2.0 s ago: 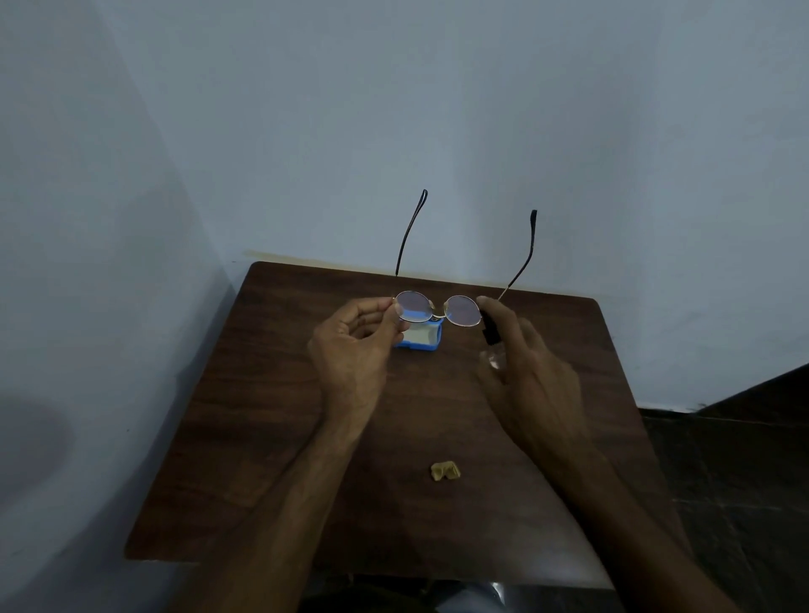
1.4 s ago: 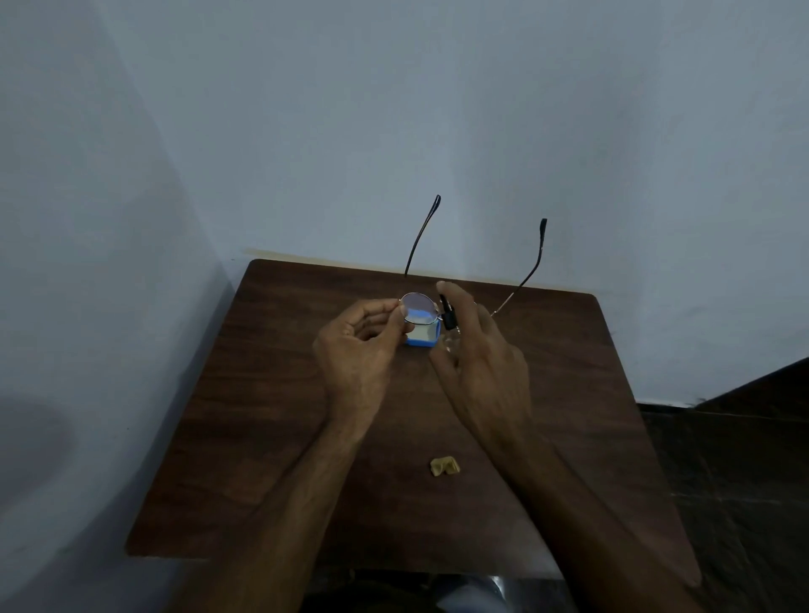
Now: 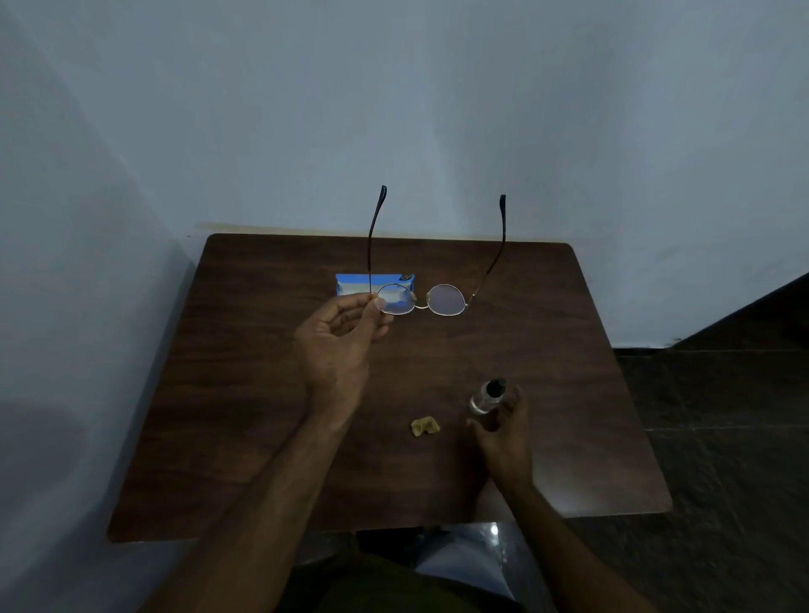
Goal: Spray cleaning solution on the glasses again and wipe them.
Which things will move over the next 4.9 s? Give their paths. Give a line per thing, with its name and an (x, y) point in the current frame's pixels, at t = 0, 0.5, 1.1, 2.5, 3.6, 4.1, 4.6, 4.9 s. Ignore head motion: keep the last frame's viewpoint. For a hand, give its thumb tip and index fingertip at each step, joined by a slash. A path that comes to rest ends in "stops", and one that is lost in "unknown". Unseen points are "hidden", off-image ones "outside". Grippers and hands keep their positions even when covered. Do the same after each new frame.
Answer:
wire-frame eyeglasses: (421, 305) (422, 315) (422, 295) (409, 264) (422, 255) (430, 240) (436, 232) (423, 230)
small yellow cleaning cloth: (425, 426) (418, 430) (407, 313) (372, 276) (368, 241) (368, 255) (437, 239) (448, 231)
left hand: (378, 304)/(371, 295) (379, 314)/(371, 305) (382, 306)/(375, 290) (363, 281)/(349, 263) (375, 276)/(366, 258) (372, 263)/(359, 241) (381, 260)/(372, 245) (373, 251)/(365, 244)
right hand: (463, 428)/(503, 391) (418, 431)/(421, 426) (408, 304)/(407, 297) (402, 286)/(400, 279) (399, 242)/(399, 249) (397, 274)/(399, 267) (448, 254)/(458, 244) (461, 242)/(465, 234)

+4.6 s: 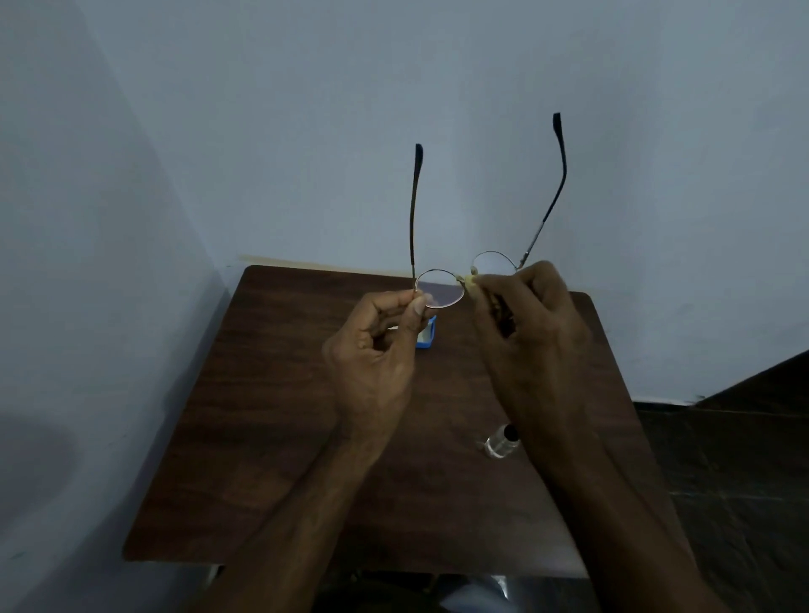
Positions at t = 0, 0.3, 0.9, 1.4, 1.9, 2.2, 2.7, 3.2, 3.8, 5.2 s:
wire-frame eyeglasses: (468, 279) (456, 277) (453, 292) (441, 282) (440, 293) (435, 292) (441, 290) (437, 286) (438, 283) (458, 298)
small yellow cleaning cloth: (473, 287) (482, 282) (486, 279) (456, 271) (472, 271) (467, 280) (450, 273) (466, 275) (470, 272) (462, 270)
left hand: (417, 301)/(409, 287) (410, 292)/(403, 286) (416, 294)/(402, 286) (401, 291)/(389, 284) (399, 302)/(388, 290) (391, 298)/(385, 287) (396, 296)/(389, 287) (389, 292)/(384, 285) (396, 297)/(385, 290) (418, 306)/(410, 296)
right hand: (477, 299)/(486, 291) (490, 290)/(494, 282) (494, 289)/(496, 290) (463, 304)/(462, 286) (474, 299)/(472, 283) (468, 307)/(465, 295) (452, 318)/(456, 292) (478, 302)/(474, 280) (475, 297)/(476, 291) (477, 283)/(474, 278)

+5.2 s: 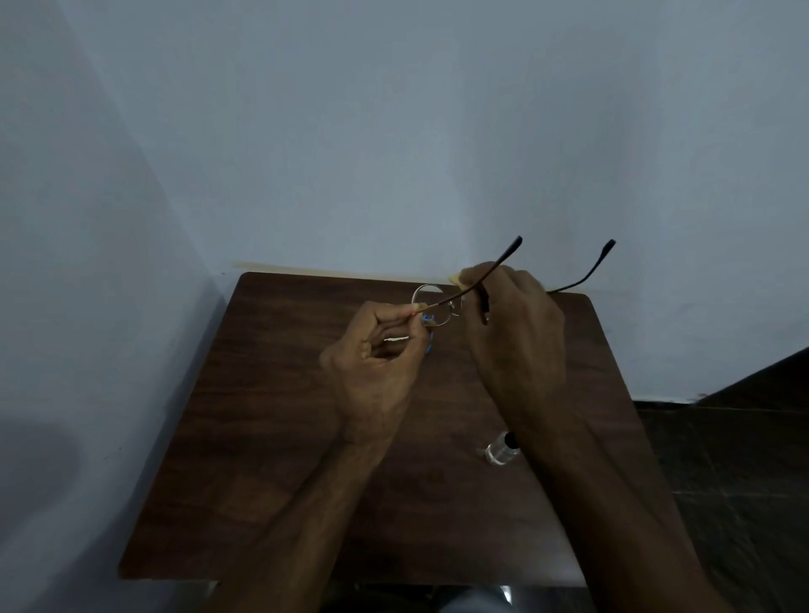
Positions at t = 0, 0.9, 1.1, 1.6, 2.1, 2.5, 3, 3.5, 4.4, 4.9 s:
wire-frame eyeglasses: (455, 308) (461, 320) (466, 314) (469, 321) (487, 325) (493, 329) (481, 324) (483, 325) stops
small yellow cleaning cloth: (459, 281) (438, 297) (427, 298) (442, 317) (461, 318) (494, 281) (463, 320) (461, 337) (520, 309) (502, 314)
left hand: (414, 317)/(406, 307) (427, 324)/(419, 313) (428, 320)/(421, 312) (430, 327)/(424, 316) (442, 335)/(432, 324) (446, 338)/(435, 326) (435, 333)/(426, 323) (435, 330)/(429, 325) (447, 342)/(435, 332) (446, 336)/(435, 330)
right hand: (474, 294)/(470, 288) (442, 307)/(444, 289) (437, 317)/(451, 280) (444, 333)/(456, 305) (469, 331)/(472, 325) (509, 284)/(507, 275) (468, 327)/(475, 316) (453, 350)/(463, 336) (526, 325)/(531, 315) (502, 334)/(506, 332)

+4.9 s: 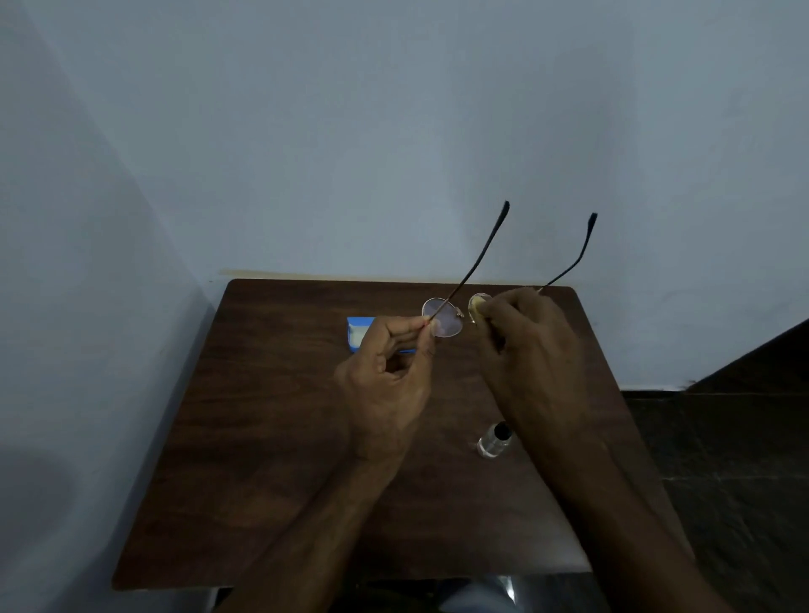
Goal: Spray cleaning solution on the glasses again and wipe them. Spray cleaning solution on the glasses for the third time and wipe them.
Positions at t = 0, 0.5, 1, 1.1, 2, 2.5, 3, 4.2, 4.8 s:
wire-frame eyeglasses: (468, 317) (465, 321) (454, 323) (457, 324) (454, 329) (466, 327) (474, 309) (433, 318) (441, 342)
small yellow cleaning cloth: (480, 306) (481, 302) (462, 301) (466, 302) (424, 319) (432, 318) (446, 324) (442, 413) (447, 466)
left hand: (426, 329)/(415, 323) (427, 331)/(416, 324) (419, 327)/(407, 319) (420, 331)/(408, 321) (414, 332)/(406, 320) (420, 331)/(416, 323) (422, 318)/(420, 319) (396, 324)/(388, 320) (396, 342)/(391, 337)
right hand: (482, 325)/(485, 323) (491, 319)/(492, 313) (480, 326)/(472, 313) (483, 322)/(477, 307) (444, 346)/(434, 330) (455, 339)/(446, 341) (456, 349)/(454, 336) (453, 419)/(453, 412) (455, 470)/(450, 465)

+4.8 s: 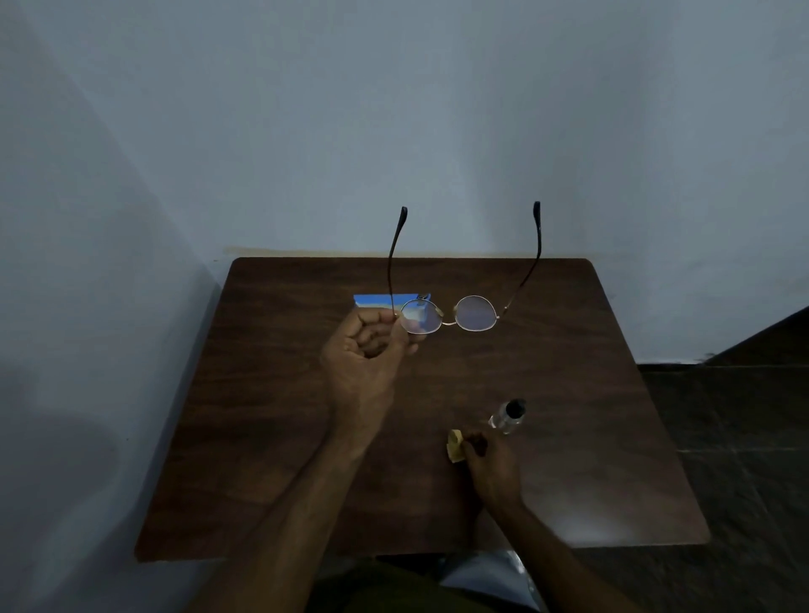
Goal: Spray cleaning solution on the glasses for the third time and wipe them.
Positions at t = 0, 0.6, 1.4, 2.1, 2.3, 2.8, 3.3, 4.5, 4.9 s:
wire-frame eyeglasses: (449, 321) (446, 324) (389, 285) (364, 280) (356, 282) (349, 281) (349, 282) (369, 267) (374, 272)
clear spray bottle with black nozzle: (507, 417) (507, 417) (513, 380) (490, 340) (482, 345) (451, 310) (451, 186) (269, 329) (260, 305)
left hand: (402, 321)/(396, 317) (396, 321)/(396, 318) (328, 281)/(331, 284) (294, 277)/(298, 282) (286, 278)/(289, 283) (278, 278)/(284, 278) (282, 276)/(288, 276) (322, 281)/(314, 273) (323, 288)/(315, 279)
right hand: (465, 448)/(460, 443) (502, 436)/(543, 410) (502, 360)/(482, 350) (462, 302)/(475, 236) (463, 300)/(478, 242) (459, 261)/(472, 205) (474, 163)/(481, 99) (324, 272)/(328, 254) (345, 246)/(341, 220)

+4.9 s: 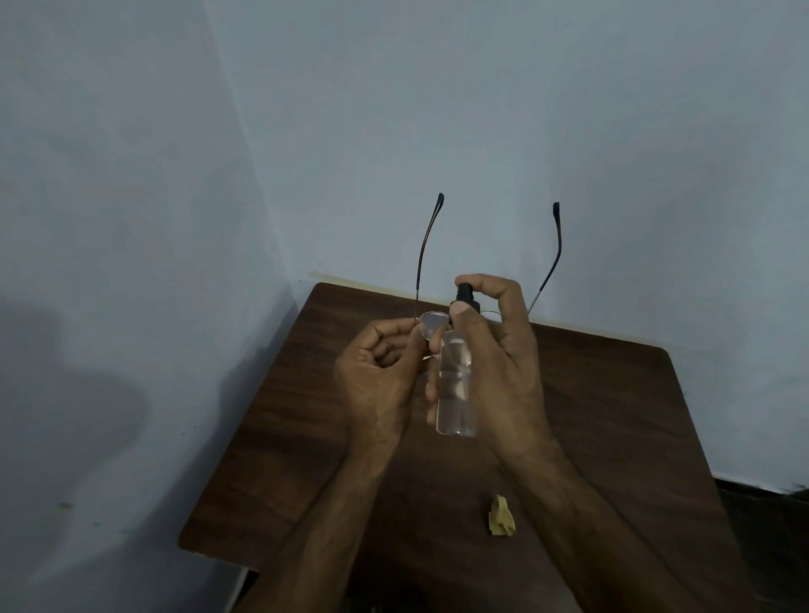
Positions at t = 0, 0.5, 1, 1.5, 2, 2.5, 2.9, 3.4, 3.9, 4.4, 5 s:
wire-frame eyeglasses: (468, 329) (466, 334) (458, 340) (471, 348) (484, 361) (485, 375) (475, 376) (481, 375) (477, 372) (479, 373) (471, 364)
clear spray bottle with black nozzle: (458, 367) (464, 319) (561, 385) (587, 470) (584, 492) (584, 492) (584, 492) (584, 492) (584, 492) (584, 492) hidden
small yellow cleaning cloth: (501, 517) (501, 517) (501, 517) (501, 517) (501, 517) (502, 503) (514, 482) (559, 387) (536, 368) (575, 287) (522, 355)
left hand: (418, 335)/(413, 325) (422, 340)/(415, 328) (412, 335)/(411, 328) (427, 339)/(428, 333) (441, 346)/(437, 343) (439, 358)/(438, 356) (432, 362)/(429, 357) (435, 359)/(433, 354) (435, 359)/(430, 355) (437, 368)/(432, 360) (428, 350)/(427, 349)
right hand: (459, 305)/(460, 283) (476, 256)/(475, 235) (572, 396)/(581, 382) (571, 486)/(579, 474) (551, 524)/(606, 520) (500, 501)/(510, 510) (521, 473)/(523, 477) (579, 389)/(586, 385) (540, 374)/(566, 362) (580, 289)/(628, 269) (522, 363)/(560, 342)

